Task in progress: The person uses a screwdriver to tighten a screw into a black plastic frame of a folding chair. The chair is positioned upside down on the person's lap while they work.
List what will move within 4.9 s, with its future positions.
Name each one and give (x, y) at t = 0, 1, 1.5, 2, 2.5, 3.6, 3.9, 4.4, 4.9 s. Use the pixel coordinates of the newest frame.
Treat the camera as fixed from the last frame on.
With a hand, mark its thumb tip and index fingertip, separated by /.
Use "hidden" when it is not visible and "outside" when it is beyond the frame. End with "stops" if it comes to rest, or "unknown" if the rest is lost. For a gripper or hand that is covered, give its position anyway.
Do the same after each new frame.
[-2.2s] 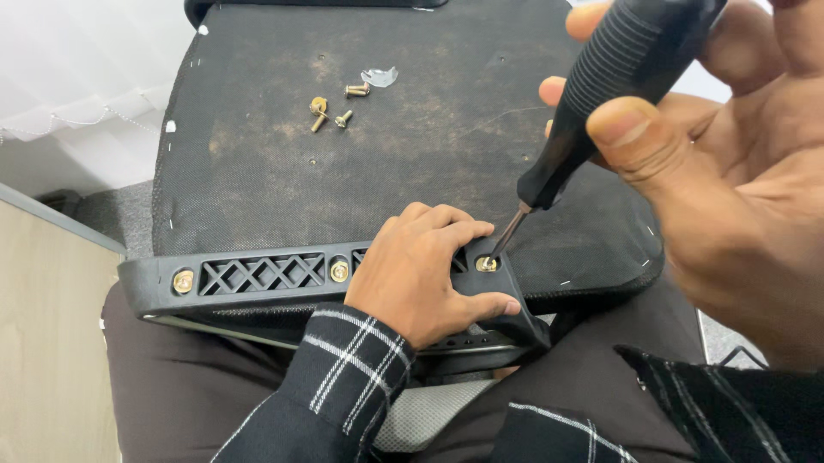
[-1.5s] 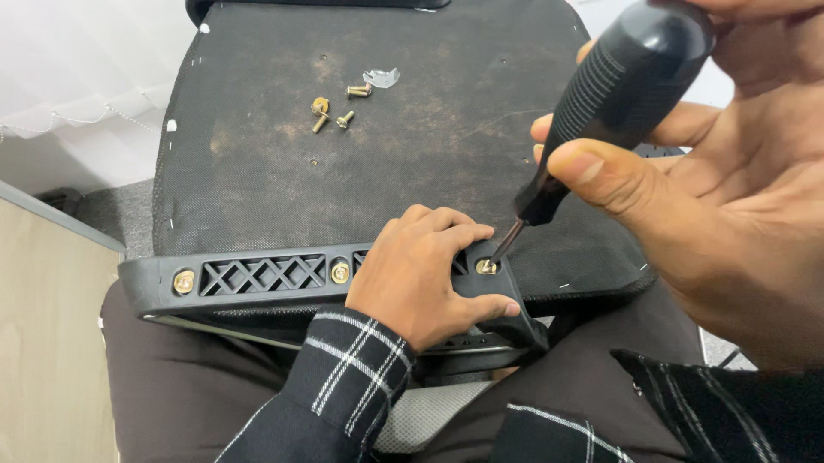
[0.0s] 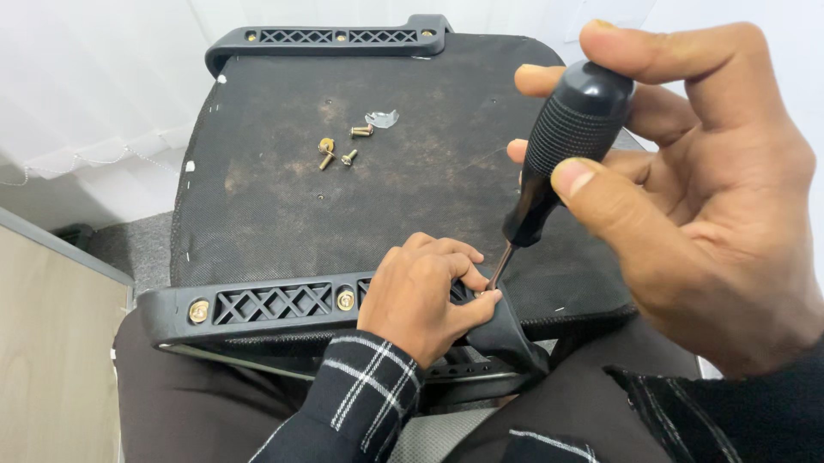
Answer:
black-handled screwdriver: (560, 148) (562, 148) (572, 146) (570, 152) (562, 152) (589, 140) (597, 143) (590, 141) (588, 142)
right hand: (564, 161)/(598, 51) (571, 181)/(608, 63) (583, 166)/(627, 46) (553, 174)/(617, 63) (523, 173)/(615, 63) (582, 164)/(669, 58) (560, 159)/(677, 39) (594, 166)/(618, 41) (574, 163)/(614, 50)

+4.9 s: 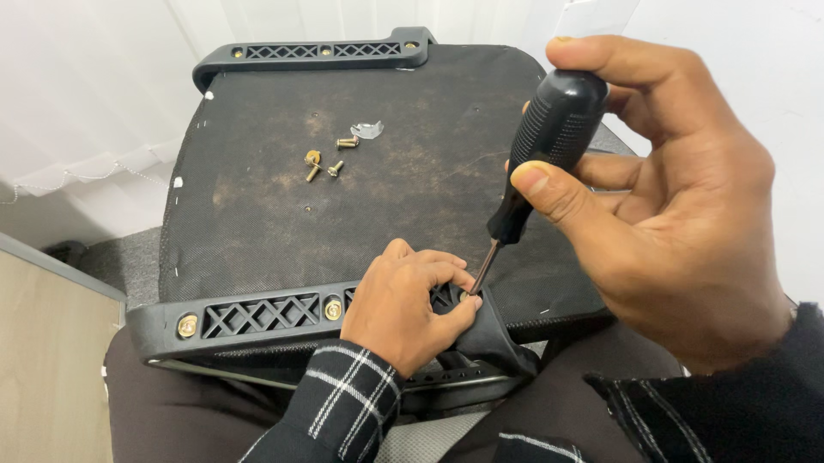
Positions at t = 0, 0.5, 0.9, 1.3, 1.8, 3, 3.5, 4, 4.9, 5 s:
black-handled screwdriver: (545, 152) (550, 148) (551, 153) (545, 151) (530, 150) (519, 149) (526, 147) (513, 152) (523, 150) (528, 150)
left hand: (470, 306)/(464, 294) (471, 303)/(463, 295) (473, 306)/(461, 291) (480, 312)/(462, 283) (479, 312)/(464, 280) (476, 314)/(459, 285) (477, 314)/(462, 284) (482, 319)/(463, 272) (471, 301)/(464, 295) (468, 302)/(461, 298)
right hand: (534, 172)/(562, 64) (569, 157)/(592, 55) (553, 155)/(604, 83) (527, 155)/(597, 74) (529, 169)/(587, 86) (508, 158)/(564, 75) (518, 162)/(569, 83) (516, 158)/(538, 87) (527, 157)/(532, 67) (526, 157)/(544, 73)

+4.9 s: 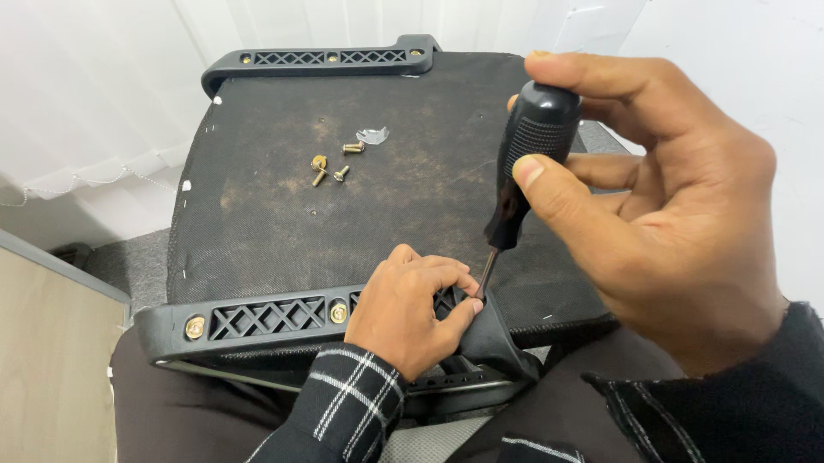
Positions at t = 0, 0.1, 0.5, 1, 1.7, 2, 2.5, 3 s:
black-handled screwdriver: (530, 157) (535, 157) (545, 163) (558, 158) (544, 157) (541, 158) (564, 153) (561, 149)
right hand: (534, 164)/(540, 76) (533, 164)/(552, 82) (555, 168)/(567, 86) (548, 161)/(599, 90) (518, 152)/(577, 64) (534, 176)/(585, 83) (546, 167)/(621, 79) (559, 172)/(611, 47)

